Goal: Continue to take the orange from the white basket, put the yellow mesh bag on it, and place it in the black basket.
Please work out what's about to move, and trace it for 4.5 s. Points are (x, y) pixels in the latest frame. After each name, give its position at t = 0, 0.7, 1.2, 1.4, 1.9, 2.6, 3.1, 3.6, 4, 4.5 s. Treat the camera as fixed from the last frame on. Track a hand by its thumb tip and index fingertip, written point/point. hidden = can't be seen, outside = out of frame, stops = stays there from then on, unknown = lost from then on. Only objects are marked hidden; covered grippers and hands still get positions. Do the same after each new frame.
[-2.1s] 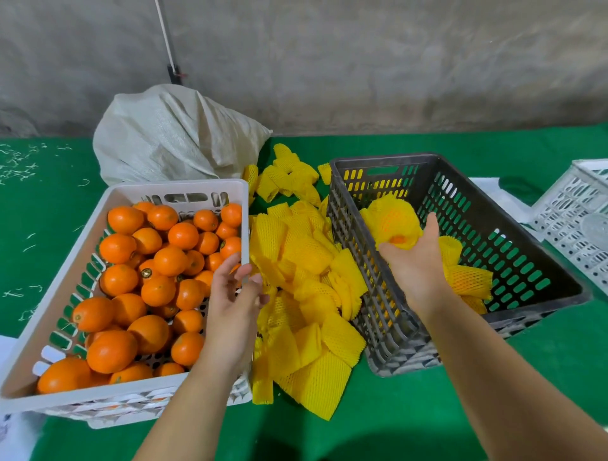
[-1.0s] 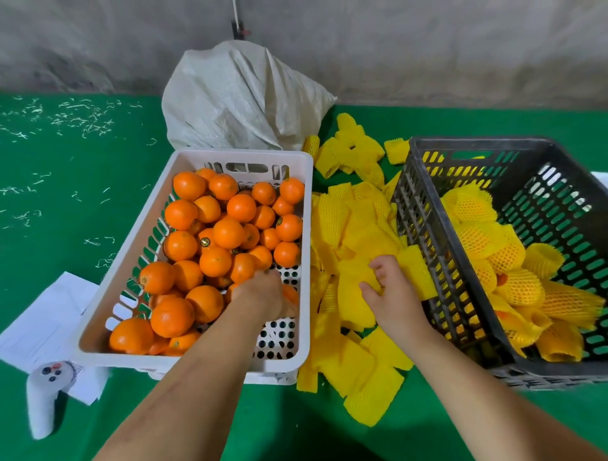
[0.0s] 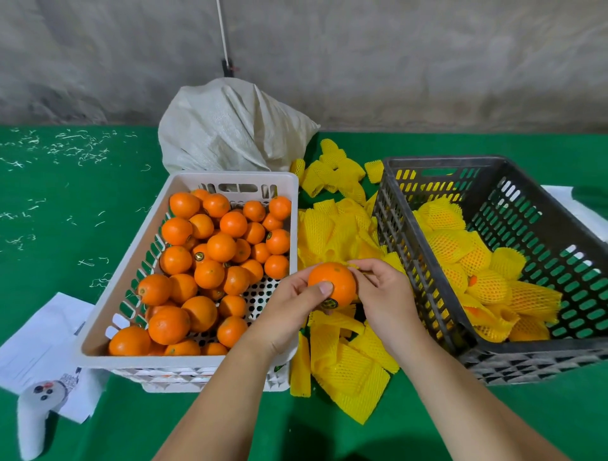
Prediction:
orange with sticker: (332, 285) (324, 269) (324, 260) (334, 265) (326, 267) (325, 268) (344, 287) stops
yellow mesh sleeve: (344, 261) (341, 246) (337, 254) (335, 256) (333, 260) (325, 264) (345, 287) (344, 285) (345, 286) (345, 290)
left hand: (335, 283)/(336, 268) (332, 290)/(317, 244) (326, 262)/(318, 257) (346, 276)/(327, 243) (336, 283)/(319, 244) (336, 288)/(308, 247) (352, 301)/(334, 252) (355, 299)/(342, 251) (353, 297)/(342, 252) (357, 300)/(344, 257)
right hand: (349, 266)/(345, 263) (338, 289)/(343, 271) (340, 288)/(347, 271) (347, 277)/(351, 250) (344, 292)/(340, 273) (357, 279)/(362, 249) (330, 278)/(346, 249) (342, 255)/(338, 244) (342, 249)/(340, 241) (343, 256)/(341, 258)

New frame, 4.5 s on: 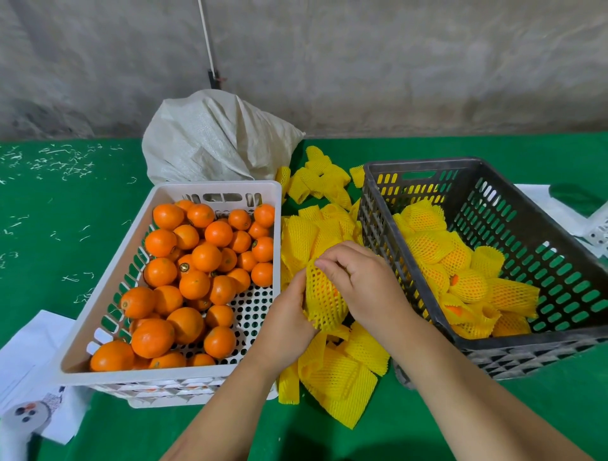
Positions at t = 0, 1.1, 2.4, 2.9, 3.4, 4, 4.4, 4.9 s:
orange with sticker: (326, 293) (336, 291) (435, 215) (494, 325) stops
yellow mesh sleeve: (325, 295) (334, 291) (435, 213) (496, 325) stops
orange: (219, 342) (219, 342) (219, 342) hidden hidden (300, 275) (286, 294) (294, 311)
yellow mesh sleeve: hidden hidden hidden hidden (324, 294) (332, 265) (325, 270) (331, 278)
left hand: (338, 304)/(323, 262) (344, 313)/(329, 260) (287, 279)/(267, 245) unknown
right hand: (320, 261)/(319, 264) (344, 246)/(329, 257) (402, 226)/(465, 200) (341, 320)/(342, 307) (333, 292)/(332, 265) (334, 263)/(320, 277) (325, 273)/(320, 293) (318, 296)/(329, 296)

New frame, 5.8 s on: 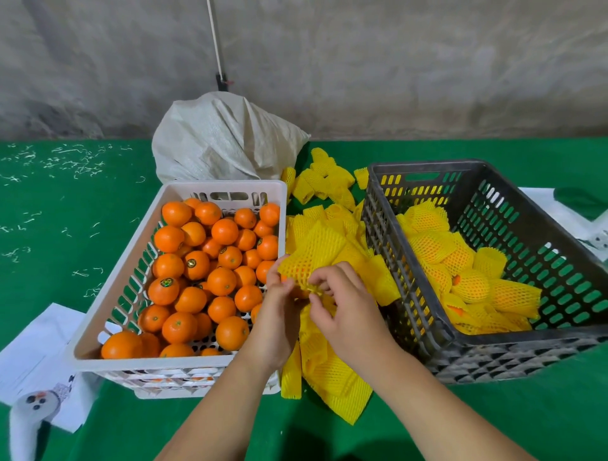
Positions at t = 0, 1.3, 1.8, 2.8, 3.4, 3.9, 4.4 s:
orange: (299, 278) (307, 272) (305, 271) (308, 275) (329, 285) (457, 229) (457, 229)
yellow mesh sleeve: (312, 255) (305, 262) (303, 269) (307, 274) (329, 284) (461, 226) (461, 226)
left hand: (304, 278)/(298, 256) (319, 283)/(307, 253) (324, 290)/(299, 250) (329, 290)/(294, 249) (344, 308)/(316, 261) (291, 269)/(292, 252) (276, 274)/(272, 248)
right hand: (312, 296)/(310, 281) (335, 291)/(325, 261) (329, 299)/(333, 277) (329, 305)/(349, 272) (307, 305)/(342, 266) (407, 233)/(449, 217) (359, 273)/(362, 240)

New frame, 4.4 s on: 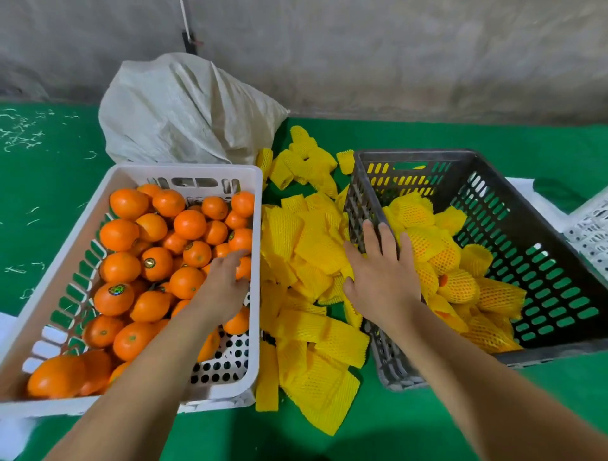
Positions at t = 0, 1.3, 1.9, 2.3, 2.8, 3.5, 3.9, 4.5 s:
orange: (236, 320) (266, 283) (303, 323) (279, 315) (296, 299) (298, 290) (302, 299) (348, 296)
yellow mesh sleeve: hidden (294, 270) (323, 284) (284, 278) (295, 265) (299, 272) (301, 292) (345, 298)
left hand: (250, 277)/(245, 246) (261, 277)/(261, 254) (305, 316)/(316, 295) (303, 315)/(252, 260) (313, 320)/(295, 275) (306, 312)/(294, 276) (316, 327)/(285, 277) (335, 358)/(326, 292)
right hand: (344, 278)/(348, 240) (291, 285)/(292, 272) (324, 295)/(323, 286) (321, 321)/(307, 308) (335, 303)/(323, 274) (336, 311)/(325, 276) (316, 318)/(340, 266) (325, 297)/(357, 255)

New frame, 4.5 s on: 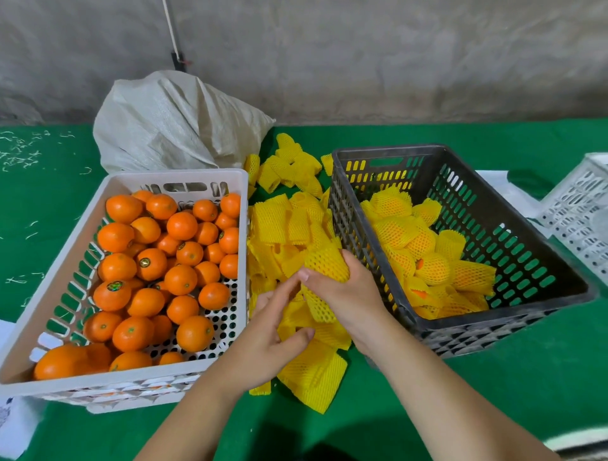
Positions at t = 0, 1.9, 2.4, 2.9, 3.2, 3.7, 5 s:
orange: (326, 276) hidden (453, 252) stops
yellow mesh sleeve: (326, 281) hidden (459, 250) stops
orange: (214, 297) (221, 285) (238, 238) (280, 277) (290, 285) (307, 293) (279, 268)
yellow mesh sleeve: hidden hidden (318, 286) (300, 264) (315, 261) (319, 248) (283, 257)
left hand: (313, 327)/(302, 269) (223, 294)/(216, 275) (255, 244)/(226, 219) (270, 264)/(284, 259) (282, 269)/(296, 266) (309, 278)/(311, 272) (277, 284)/(275, 260)

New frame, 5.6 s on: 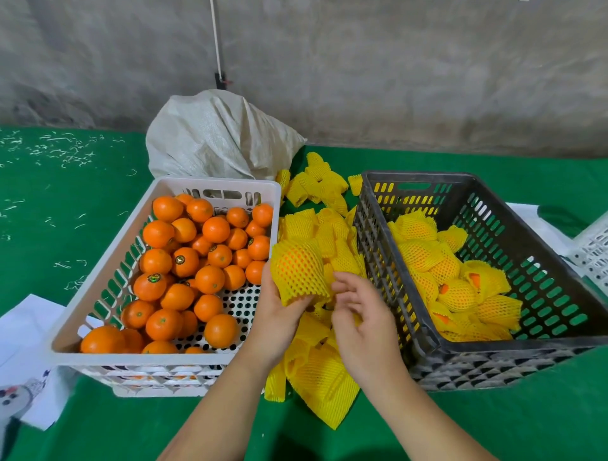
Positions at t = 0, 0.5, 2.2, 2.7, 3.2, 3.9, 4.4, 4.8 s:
orange: (297, 269) (311, 277) (462, 328) (462, 328) (462, 328) hidden hidden hidden
yellow mesh sleeve: (298, 271) (312, 278) (466, 330) (466, 330) (466, 330) (466, 330) hidden hidden
orange: (221, 331) (221, 331) hidden (253, 304) (283, 273) (344, 285) (451, 181) (403, 187)
yellow mesh sleeve: hidden hidden (311, 364) (299, 358) (325, 293) (377, 260) (410, 136) (434, 156)
left hand: (316, 290)/(291, 252) (331, 300)/(297, 251) unknown
right hand: (338, 304)/(329, 277) (350, 279)/(347, 270) (338, 363)/(333, 314) (295, 373)/(318, 313) (333, 282)/(345, 267) (388, 263)/(373, 233) (413, 158)/(416, 119) (451, 188)/(458, 133)

